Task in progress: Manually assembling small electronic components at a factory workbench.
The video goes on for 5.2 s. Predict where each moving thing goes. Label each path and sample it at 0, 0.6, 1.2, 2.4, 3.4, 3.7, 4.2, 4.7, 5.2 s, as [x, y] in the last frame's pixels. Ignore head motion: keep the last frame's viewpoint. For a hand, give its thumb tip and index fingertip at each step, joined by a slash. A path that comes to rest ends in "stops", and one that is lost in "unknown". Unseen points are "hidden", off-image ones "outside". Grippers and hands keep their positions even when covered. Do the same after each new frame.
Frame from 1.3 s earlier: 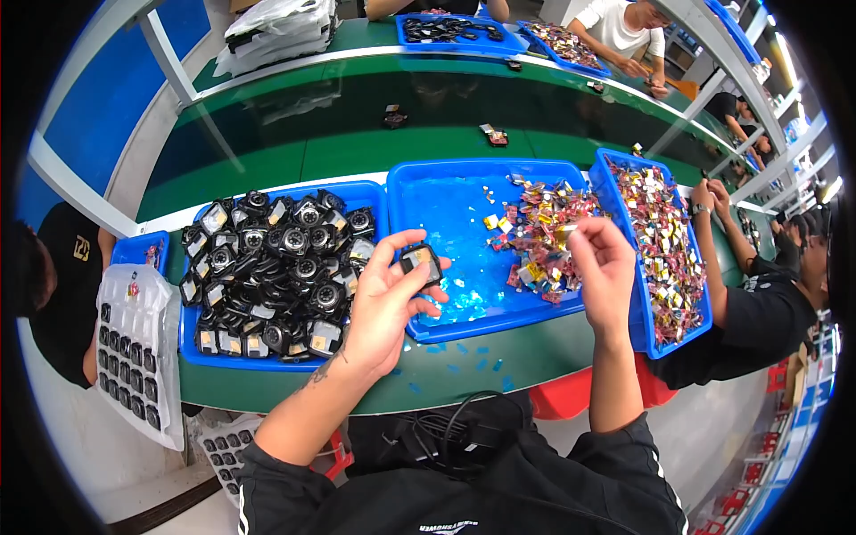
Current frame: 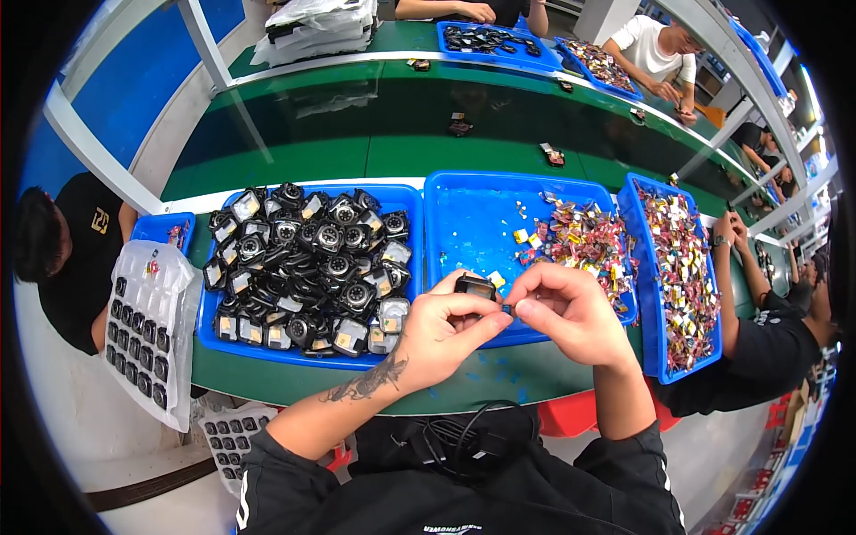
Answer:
black smartwatch case: [476, 288] [474, 287] [476, 268] [497, 281] [492, 290] [492, 294] [494, 291] [502, 321] [492, 297]
left hand: [502, 320]/[500, 314] [501, 319]/[498, 311] [473, 283]/[490, 256] [487, 306]/[502, 269] [491, 316]/[516, 294] [492, 315]/[513, 295] [497, 322]/[510, 296] [500, 317]/[512, 305] [497, 315]/[501, 270]
right hand: [516, 310]/[513, 300] [518, 315]/[518, 311] [519, 303]/[521, 288] [503, 299]/[507, 295] [517, 327]/[520, 295] [521, 313]/[525, 295] [524, 315]/[529, 307] [531, 317]/[533, 306] [517, 311]/[539, 279]

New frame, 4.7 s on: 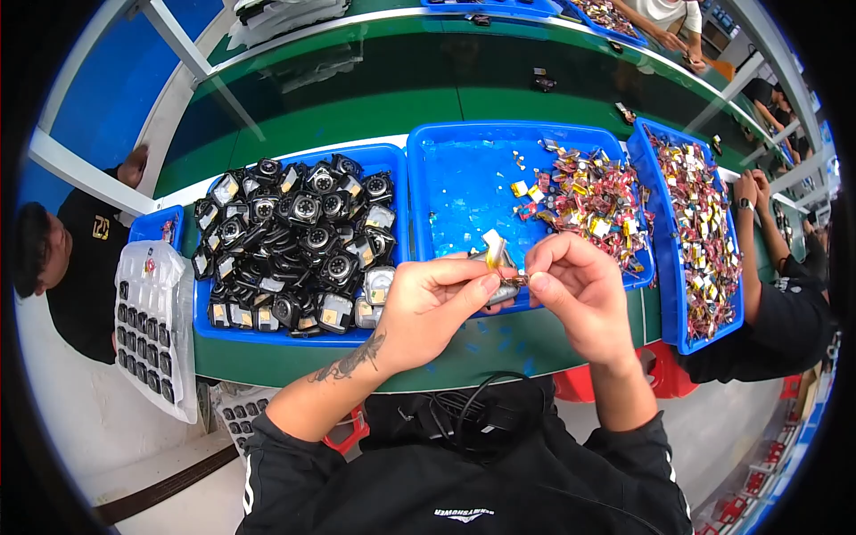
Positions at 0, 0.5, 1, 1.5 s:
black smartwatch case: [498, 289] [486, 261] [492, 266] [486, 261]
small red circuit board with wired battery: [511, 277] [497, 270] [501, 269] [501, 256]
left hand: [494, 285]/[509, 269] [493, 281]/[496, 230] [496, 290]/[497, 231] [495, 276]/[482, 234]
right hand: [529, 283]/[532, 271] [515, 276]/[539, 238] [515, 282]/[540, 235] [504, 271]/[518, 230]

